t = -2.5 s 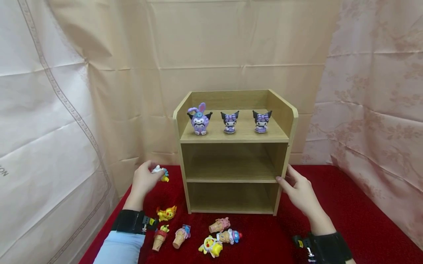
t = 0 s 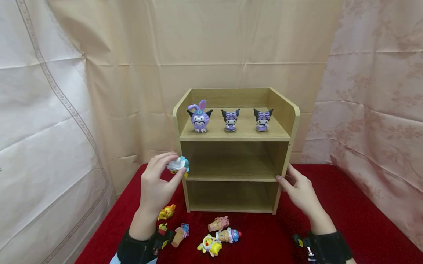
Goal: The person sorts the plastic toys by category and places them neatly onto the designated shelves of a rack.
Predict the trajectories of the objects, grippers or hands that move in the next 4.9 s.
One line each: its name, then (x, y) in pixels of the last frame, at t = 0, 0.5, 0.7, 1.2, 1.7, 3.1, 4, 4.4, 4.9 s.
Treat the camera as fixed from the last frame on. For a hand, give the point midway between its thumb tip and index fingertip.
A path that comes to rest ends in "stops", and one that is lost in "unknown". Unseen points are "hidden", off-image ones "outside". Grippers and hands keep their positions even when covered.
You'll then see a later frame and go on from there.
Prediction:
Pikachu figure in white and blue hood: (178, 165) (189, 170) (192, 170) (200, 167) (201, 165) hidden (203, 165) (202, 162) (200, 161)
left hand: (183, 164) (192, 169) (194, 169) (204, 165) (206, 161) (205, 164) (202, 162) (202, 160) (192, 157)

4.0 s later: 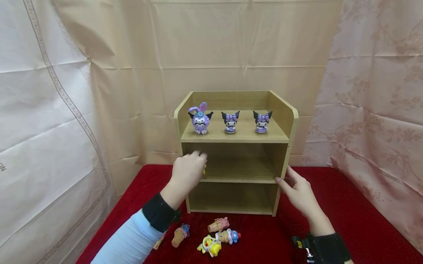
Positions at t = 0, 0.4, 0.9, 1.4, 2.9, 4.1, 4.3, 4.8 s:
left hand: (202, 163) (202, 161) (193, 158) (178, 163) (165, 195) (170, 210) stops

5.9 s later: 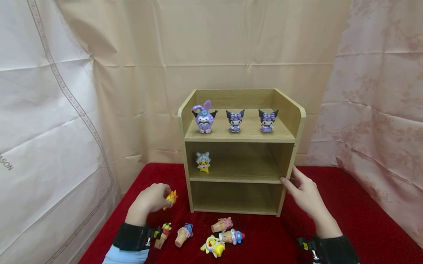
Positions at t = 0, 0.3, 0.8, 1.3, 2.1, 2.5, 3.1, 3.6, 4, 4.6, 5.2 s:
Pikachu figure in orange hood: (171, 199) (172, 192) (173, 184) (172, 176) (176, 174) (186, 177) (196, 182) (207, 184) (214, 177) (220, 167) (227, 163)
left hand: (173, 200) (173, 194) (175, 186) (173, 178) (177, 174) (187, 176) (199, 183) (210, 184) (217, 179) (224, 167) (230, 164)

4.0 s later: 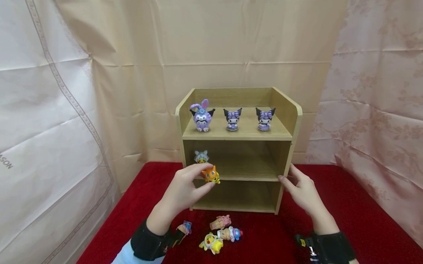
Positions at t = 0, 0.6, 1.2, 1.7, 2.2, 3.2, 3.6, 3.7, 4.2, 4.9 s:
Pikachu figure in orange hood: (211, 175) (218, 165) (225, 161) (230, 161) stops
left hand: (214, 177) (221, 165) (228, 162) (232, 162) (234, 162) (234, 160) (234, 161) (234, 161) (232, 157) (226, 163)

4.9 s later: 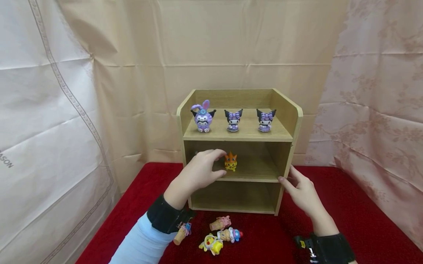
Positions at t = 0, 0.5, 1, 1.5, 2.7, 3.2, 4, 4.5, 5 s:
left hand: (227, 164) (221, 170) (218, 182) (217, 194) (211, 237) (209, 244) stops

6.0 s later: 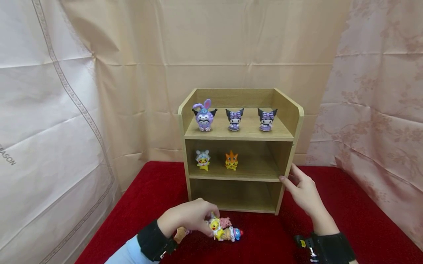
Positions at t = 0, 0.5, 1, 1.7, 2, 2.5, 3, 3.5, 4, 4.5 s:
Pikachu figure in pale yellow hood: (215, 227) (222, 214) (228, 203) (236, 185) (241, 176) (247, 166) (255, 164) (260, 162) (262, 162) (266, 164)
left hand: (217, 228) (224, 214) (232, 202) (240, 185) (244, 176) (251, 168) (258, 165) (264, 163) (265, 164) (268, 165)

